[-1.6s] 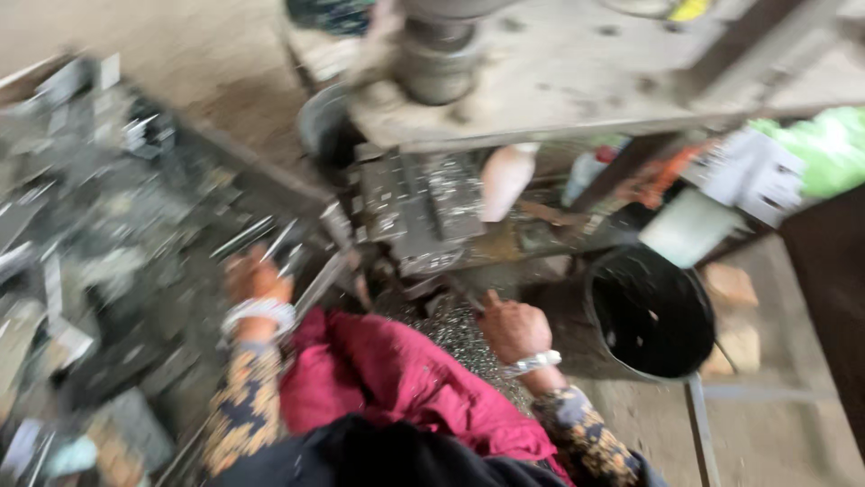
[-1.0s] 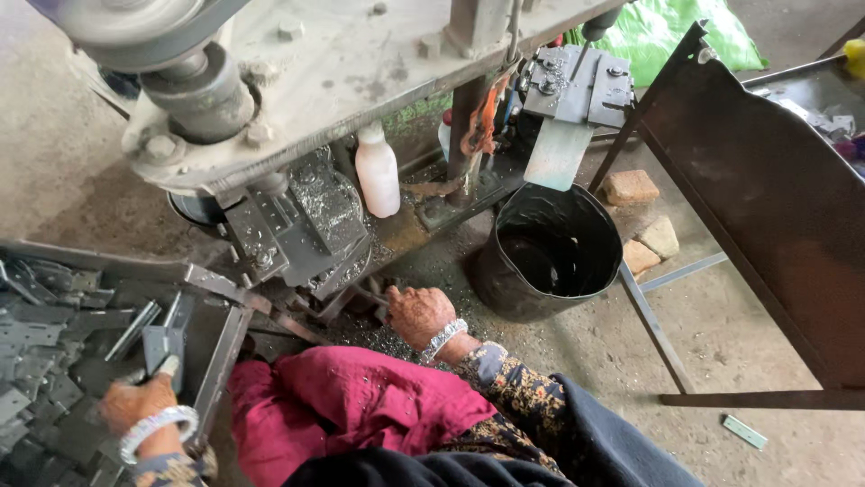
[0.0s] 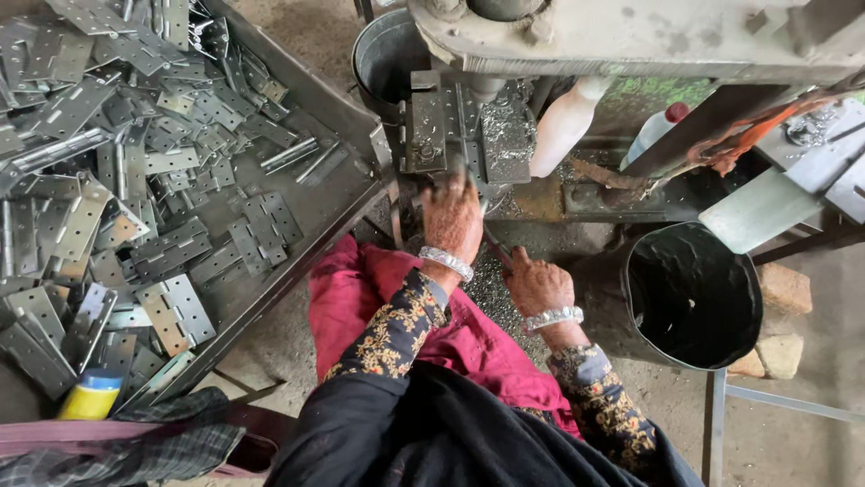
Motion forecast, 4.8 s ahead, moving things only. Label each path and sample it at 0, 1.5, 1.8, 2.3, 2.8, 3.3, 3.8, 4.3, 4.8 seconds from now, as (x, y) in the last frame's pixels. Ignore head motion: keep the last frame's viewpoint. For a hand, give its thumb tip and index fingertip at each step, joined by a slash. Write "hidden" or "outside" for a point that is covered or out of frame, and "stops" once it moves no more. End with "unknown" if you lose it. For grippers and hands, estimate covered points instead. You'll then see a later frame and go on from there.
steel butt hinge: (457, 170) (458, 125) (456, 124) (460, 118) (457, 99) (438, 194) (457, 167) (462, 142) (461, 127)
left hand: (480, 196)/(472, 177) (466, 155)/(458, 135) (467, 159)/(460, 142) (464, 159)/(454, 141) (464, 134)/(458, 118) (457, 216)/(456, 202) (468, 200)/(455, 188) (480, 174)/(464, 151) (463, 160)/(465, 144)
right hand: (507, 275)/(523, 256) (513, 274)/(533, 276) (509, 270)/(529, 271) (506, 270)/(527, 270) (513, 271)/(529, 267) (505, 250)/(512, 252) (514, 245)/(521, 254) (508, 277)/(528, 276) (514, 273)/(531, 269)

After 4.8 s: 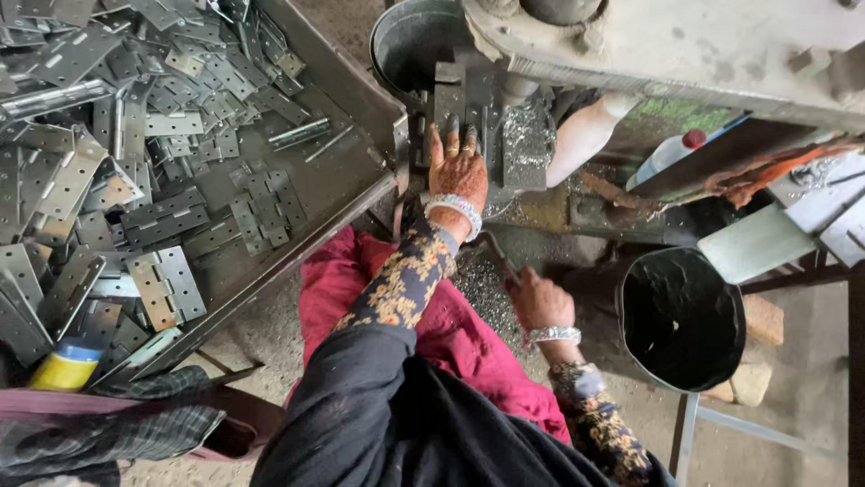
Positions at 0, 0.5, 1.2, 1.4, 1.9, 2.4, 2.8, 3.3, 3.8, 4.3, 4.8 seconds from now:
bent metal lever handle: (500, 256) (500, 245) (504, 255) (500, 254) (510, 231) (521, 252) (522, 251) (524, 258) (512, 269) (506, 268) (502, 258)
steel butt hinge: (476, 130) (479, 107) (490, 104) (490, 104) (490, 104) (490, 104) (490, 104) (490, 104) (490, 104) (490, 104) hidden
steel butt hinge: (274, 199) (274, 199) (272, 200) (277, 196) (364, 211) (492, 167) (493, 144) (495, 148) (489, 152) (488, 144) (488, 133)
left hand: (475, 164)/(477, 148) (474, 152)/(474, 144) (286, 209)/(258, 199) (291, 192)/(284, 184) (366, 199)/(352, 186) (500, 196)/(493, 182) (497, 170)/(489, 156) (498, 175)/(487, 167) (491, 183)/(479, 171) (490, 176)/(477, 145) (481, 165)/(476, 158)
right hand: (511, 283)/(528, 281) (511, 276)/(531, 281) (519, 282)/(540, 277) (513, 280)/(534, 271) (516, 255)/(541, 232) (523, 272)/(540, 257) (524, 273)/(545, 267) (529, 277)/(549, 279) (516, 283)/(535, 284) (510, 286)/(528, 288) (513, 285)/(533, 280)

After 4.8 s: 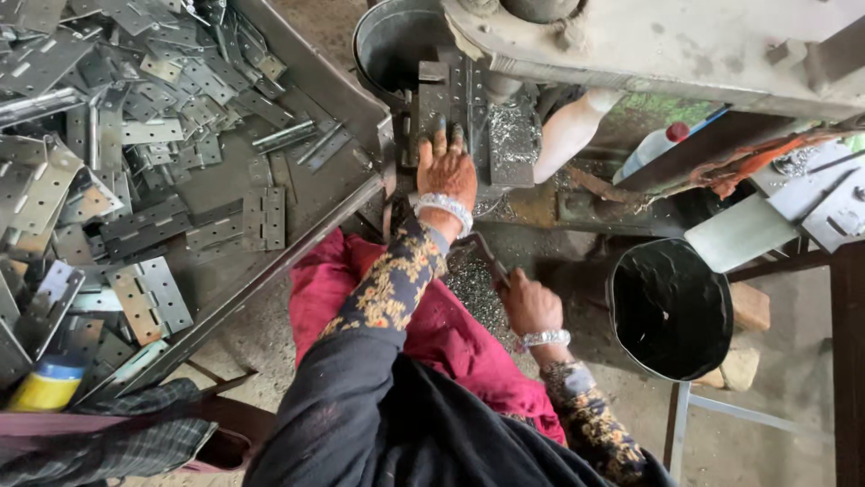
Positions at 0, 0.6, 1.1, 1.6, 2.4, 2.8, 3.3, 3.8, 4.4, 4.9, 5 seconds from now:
bent metal lever handle: (489, 257) (491, 263) (493, 237) (494, 244) (504, 257) (496, 257) (496, 261) (494, 249) (488, 258) (494, 244) (489, 244)
steel butt hinge: (466, 133) (466, 117) (467, 190) (467, 173) (475, 142) (466, 134) (466, 124) (467, 102) (464, 111) stops
left hand: (464, 165)/(459, 157) (464, 147)/(458, 131) (466, 203)/(468, 195) (467, 194)/(461, 183) (478, 172)/(470, 146) (474, 170)/(464, 149) (468, 155)/(470, 134) (466, 146)/(461, 137) (358, 198)/(340, 176) (269, 169)/(254, 170) (264, 173)/(252, 172)
right hand: (501, 284)/(521, 278) (503, 285)/(522, 284) (515, 249)/(524, 249) (514, 258)/(524, 257) (509, 273)/(528, 277) (500, 274)/(520, 277) (500, 277)/(519, 277) (502, 275)/(522, 277) (503, 273)/(521, 258) (489, 259)/(509, 259) (483, 259)/(501, 254)

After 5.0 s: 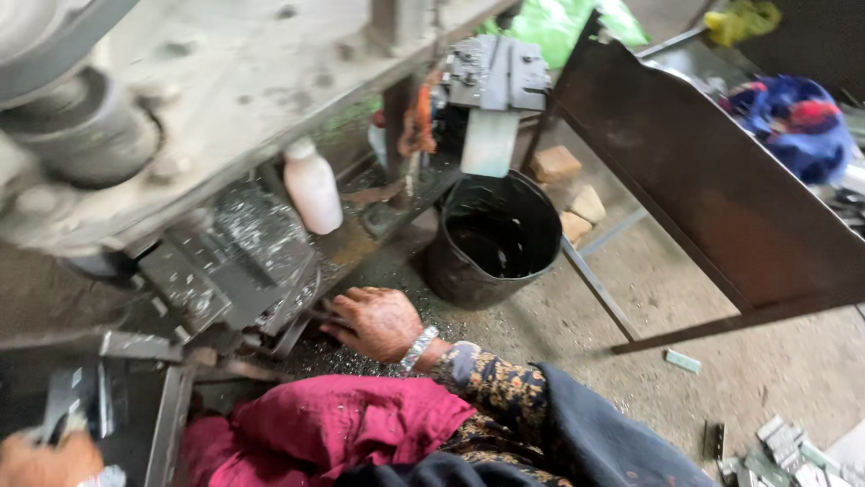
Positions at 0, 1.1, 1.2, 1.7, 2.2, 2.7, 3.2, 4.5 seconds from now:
bent metal lever handle: (322, 315) (337, 312) (345, 310) (351, 301) (351, 309) (354, 319) (331, 314) (359, 308)
steel butt hinge: (68, 399) (221, 269) (218, 263) (221, 254) (205, 242) (186, 237) (236, 312) (195, 294)
left hand: (85, 429)/(70, 440) (263, 282)/(257, 282) (264, 270)/(253, 271) (262, 266)/(241, 253) (246, 255)/(233, 244) (239, 248)/(222, 237) (281, 289)/(270, 277) (269, 273)/(252, 266)
right hand: (327, 332)/(341, 312) (350, 331)/(361, 303) (354, 325)/(365, 302) (376, 311)/(397, 301) (372, 316)/(390, 306) (368, 325)/(384, 314) (347, 323)/(360, 301) (375, 322)/(395, 311)

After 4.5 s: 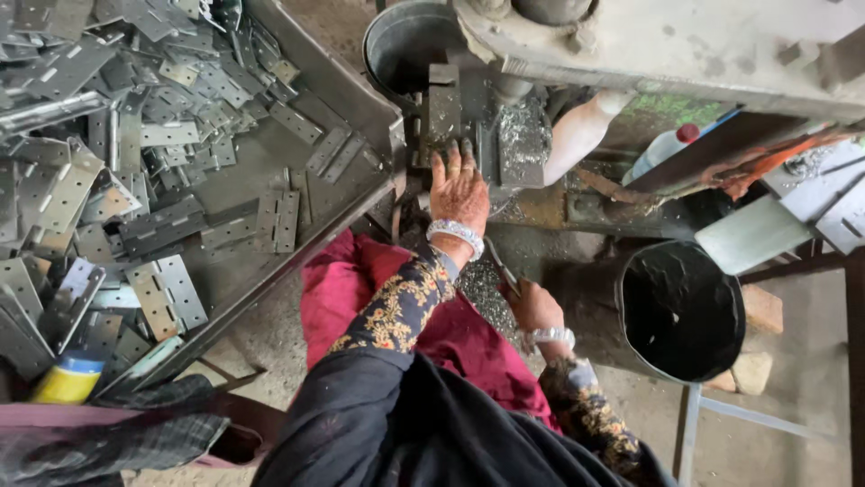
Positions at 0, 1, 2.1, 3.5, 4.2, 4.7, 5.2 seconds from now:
bent metal lever handle: (499, 264) (502, 254) (500, 253) (494, 252) (486, 218) (500, 220) (495, 219)
steel butt hinge: (469, 152) (472, 116) (452, 100) (452, 100) hidden hidden hidden
steel butt hinge: (277, 221) (277, 221) (407, 193) (465, 137) (456, 165) (484, 157) (492, 154)
left hand: (479, 181)/(469, 167) (472, 160)/(466, 157) (401, 168)/(393, 164) (473, 175)/(465, 173) (435, 190)/(422, 182) (442, 185)/(433, 177) (446, 179)/(438, 160)
right hand: (503, 284)/(520, 290) (511, 285)/(527, 293) (503, 271)/(528, 262) (509, 275)/(524, 279) (494, 240)/(502, 235) (504, 244)/(521, 230) (502, 242)/(514, 234)

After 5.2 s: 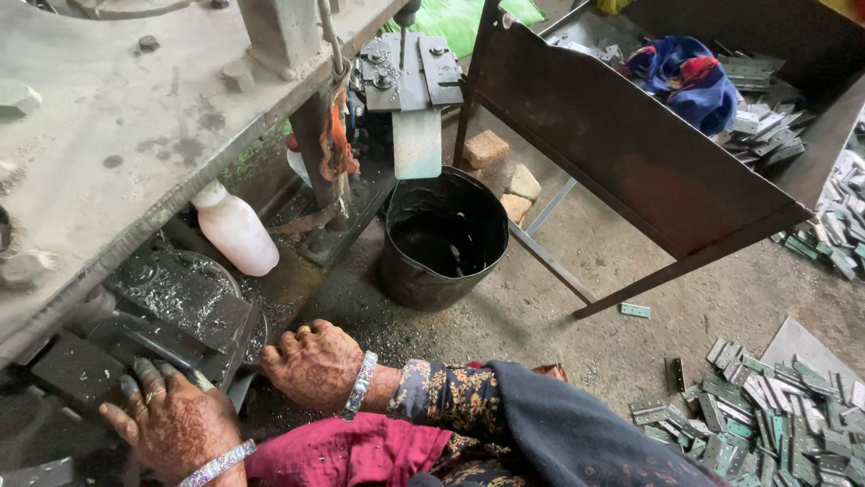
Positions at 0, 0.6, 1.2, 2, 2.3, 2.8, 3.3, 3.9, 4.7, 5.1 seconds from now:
bent metal lever handle: (251, 368) (264, 366) (259, 367) (287, 362) (311, 354) (325, 359) (319, 356) (308, 377) (307, 373) (300, 370)
steel butt hinge: (165, 354) (167, 342) (163, 351) (165, 319) (156, 311) (158, 316) (133, 310) (169, 333) (213, 358) (211, 349)
left hand: (189, 375)/(162, 370) (193, 363)/(173, 365) (190, 370)/(169, 370) (199, 334)/(177, 326) (194, 329)/(166, 321) (194, 338)/(179, 329) (176, 325)/(156, 316) (211, 335)/(194, 331) (253, 370)/(228, 365) (252, 358)/(212, 354)
right hand: (279, 373)/(282, 353) (306, 376)/(306, 364) (292, 367)/(297, 363) (323, 350)/(326, 338) (342, 349)/(344, 331) (363, 364)/(361, 344) (356, 361)/(350, 340) (334, 370)/(323, 353) (340, 371)/(329, 354) (331, 369)/(321, 349)

